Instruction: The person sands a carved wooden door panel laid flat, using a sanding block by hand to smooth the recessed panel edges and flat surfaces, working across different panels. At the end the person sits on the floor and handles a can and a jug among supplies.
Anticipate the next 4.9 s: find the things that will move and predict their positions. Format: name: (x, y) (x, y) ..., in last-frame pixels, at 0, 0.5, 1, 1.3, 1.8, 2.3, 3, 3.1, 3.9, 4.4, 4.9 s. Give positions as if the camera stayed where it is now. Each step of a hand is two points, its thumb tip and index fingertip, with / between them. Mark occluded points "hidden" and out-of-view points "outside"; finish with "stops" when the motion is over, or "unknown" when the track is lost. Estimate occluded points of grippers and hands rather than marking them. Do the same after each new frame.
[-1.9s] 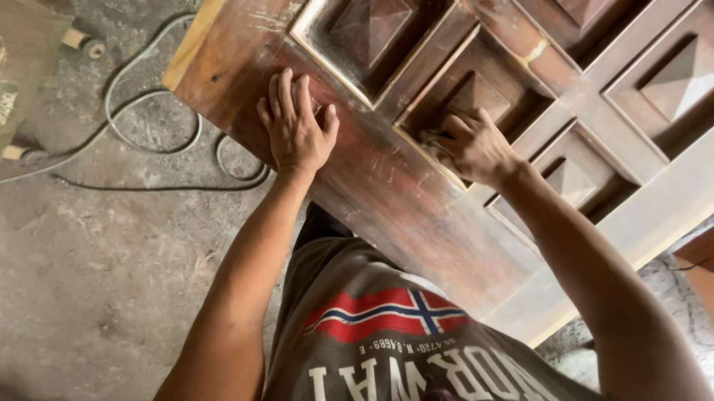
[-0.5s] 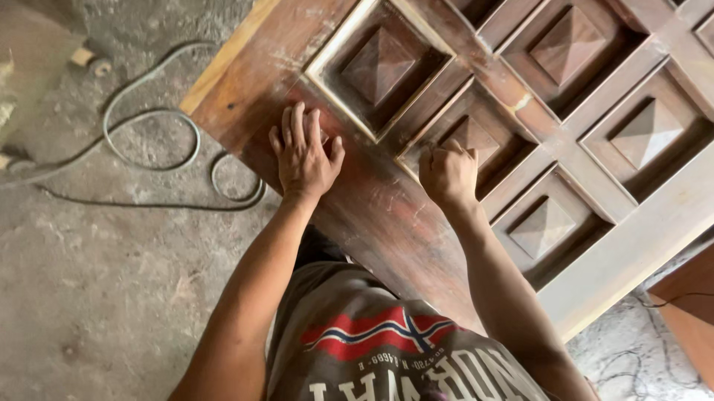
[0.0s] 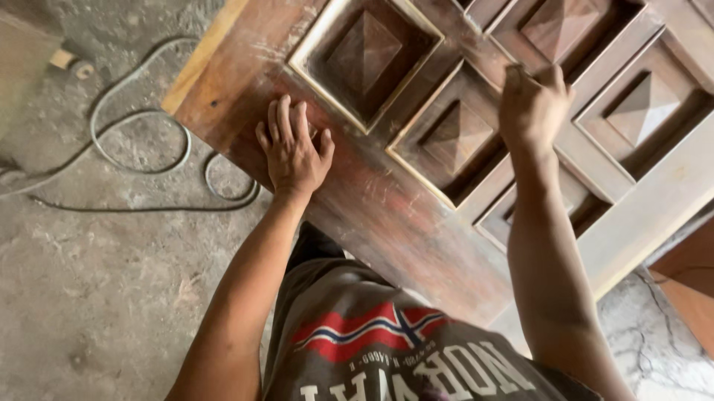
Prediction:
folded yellow-grey sandpaper: (518, 74) (461, 49) (500, 77) (500, 75) (553, 114) (509, 161) (566, 130) (594, 131) (573, 119) (567, 104) (627, 62)
left hand: (328, 132)/(301, 103) (328, 132)/(302, 103) (327, 132)/(302, 102) (324, 129)/(299, 102) (323, 129)/(299, 102) (322, 131)/(299, 102) (322, 131)/(299, 101) (322, 130)/(298, 101) (390, 124)/(386, 93) (394, 127)/(392, 92) (394, 131)/(391, 95)
right hand: (499, 71)/(503, 82) (463, 64)/(470, 57) (494, 96)/(489, 81) (502, 87)/(507, 72) (555, 119)/(552, 126) (519, 158)/(524, 143) (551, 114)/(558, 107) (546, 133)/(558, 126) (566, 117)/(573, 123) (588, 79)/(591, 94) (618, 54)/(626, 60)

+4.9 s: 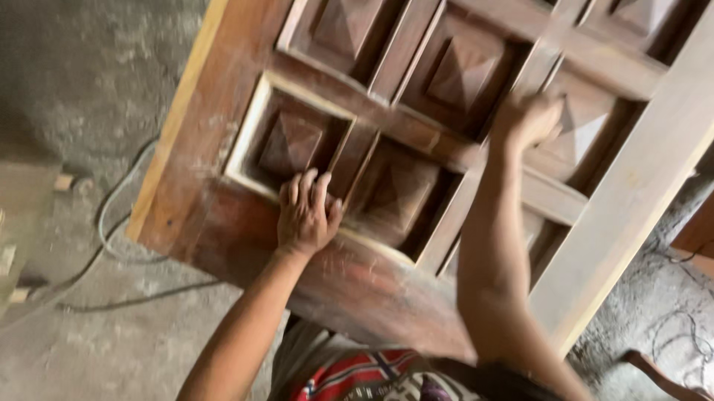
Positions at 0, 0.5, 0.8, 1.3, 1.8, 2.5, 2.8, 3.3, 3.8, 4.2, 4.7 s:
folded yellow-grey sandpaper: (535, 90) (583, 33) outside (548, 33) (538, 53) (524, 82) (519, 94) (546, 35) (545, 60) (547, 43) (545, 58)
right hand: (530, 79)/(540, 82) (564, 21)/(575, 17) outside (535, 48)/(544, 27) (530, 59)/(536, 34) (526, 74)/(536, 84) (500, 78)/(532, 54) (522, 48)/(537, 39) (522, 46)/(533, 35) (537, 50)/(540, 44) (543, 62)/(547, 56)

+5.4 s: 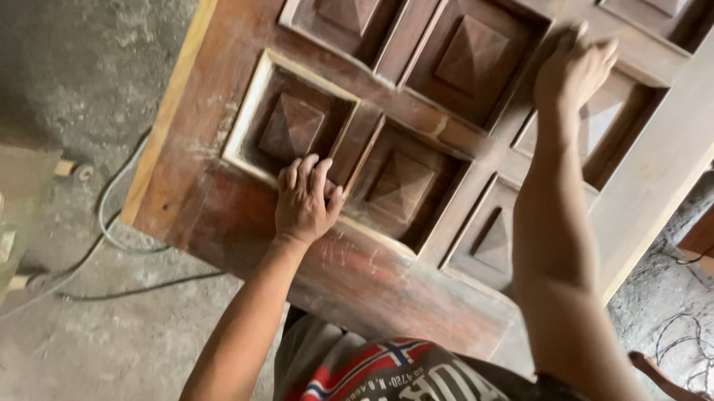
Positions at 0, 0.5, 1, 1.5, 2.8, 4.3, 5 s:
folded yellow-grey sandpaper: (569, 38) (578, 29) (577, 29) (512, 159) (554, 133) (528, 343) (330, 285)
small pink sandpaper piece: hidden hidden hidden (331, 192) (329, 191) (419, 281) (422, 297)
left hand: (340, 187)/(326, 156) (339, 187)/(326, 156) (342, 185)/(328, 155) (339, 185)/(327, 156) (340, 184)/(328, 155) (422, 287)/(426, 266) (334, 294)/(336, 287)
right hand: (579, 26)/(610, 26) (596, 13)/(598, 14) (579, 9)/(580, 17) (499, 186)/(509, 174) (558, 147)/(558, 147) (527, 344)/(529, 344) (393, 298)/(398, 287)

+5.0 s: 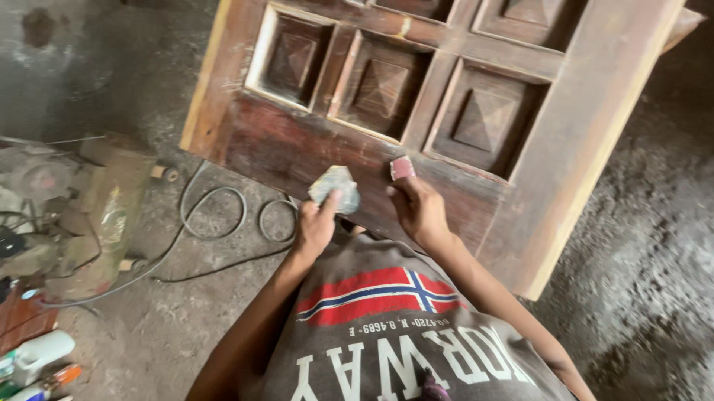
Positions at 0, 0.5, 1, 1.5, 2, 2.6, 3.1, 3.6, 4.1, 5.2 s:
folded yellow-grey sandpaper: (335, 189) (265, 186) (243, 108) (295, 127) (272, 118) (303, 127) (304, 124) (302, 73) (351, 138) (381, 174)
small pink sandpaper piece: (402, 168) (407, 165) (420, 177) stops
left hand: (337, 193)/(342, 196) (258, 173)/(262, 186) (241, 112)/(242, 100) (299, 130)/(308, 128) (278, 124)/(288, 123) (297, 122)/(298, 120) (310, 120)/(314, 117) (301, 79)/(310, 81) (364, 146)/(373, 147) (372, 170)/(388, 172)
right hand: (389, 195)/(392, 185) (399, 189)/(400, 166) (325, 166)/(350, 132) (453, 208)/(491, 212) (444, 206)/(486, 213) (444, 206)/(483, 213) (442, 205)/(482, 211) (441, 204)/(479, 211) (434, 210)/(471, 215) (433, 211)/(470, 214)

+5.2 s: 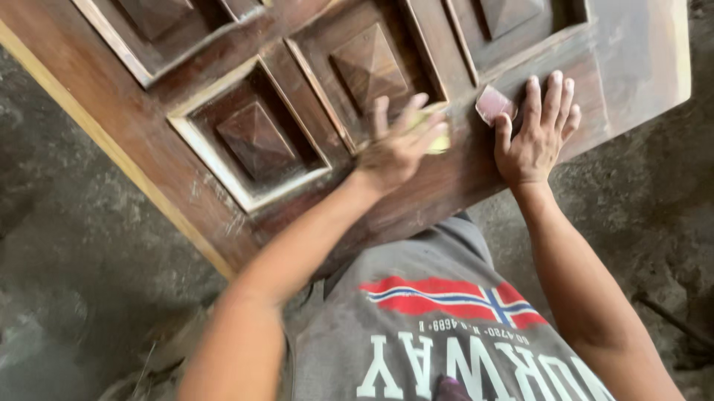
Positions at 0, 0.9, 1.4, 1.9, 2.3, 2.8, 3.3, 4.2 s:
folded yellow-grey sandpaper: (431, 136) (239, 212) (280, 202) (305, 204) (215, 75) (207, 80) (205, 84) (256, 35)
left hand: (419, 141)/(433, 126) (224, 194)/(228, 191) (273, 205)/(275, 192) (300, 185)/(303, 175) (227, 122)/(192, 124) stops
right hand: (501, 112)/(536, 78) (511, 105)/(539, 70) (483, 113)/(501, 86) (299, 201)/(296, 193) (209, 76)/(210, 70) (206, 75)/(207, 75) (196, 77)/(203, 74) (252, 40)/(255, 30)

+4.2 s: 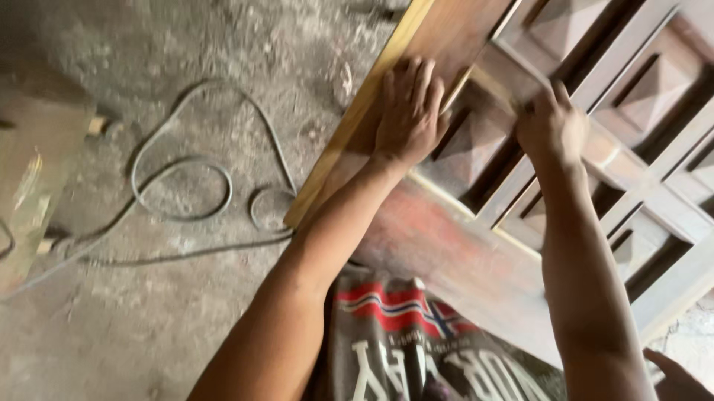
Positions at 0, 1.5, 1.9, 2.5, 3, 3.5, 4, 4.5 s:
folded yellow-grey sandpaper: (527, 109) (559, 288) (487, 278) (361, 306) (281, 298) (124, 311) outside outside
left hand: (447, 109)/(436, 81) (339, 263)/(335, 259) (304, 332)/(290, 319) (267, 394)/(256, 387) (241, 397)/(233, 392) outside outside outside
right hand: (519, 106)/(532, 108) (546, 272)/(559, 260) (474, 265)/(474, 257) (361, 282)/(360, 276) (264, 282)/(268, 277) (116, 316)/(120, 308) outside outside

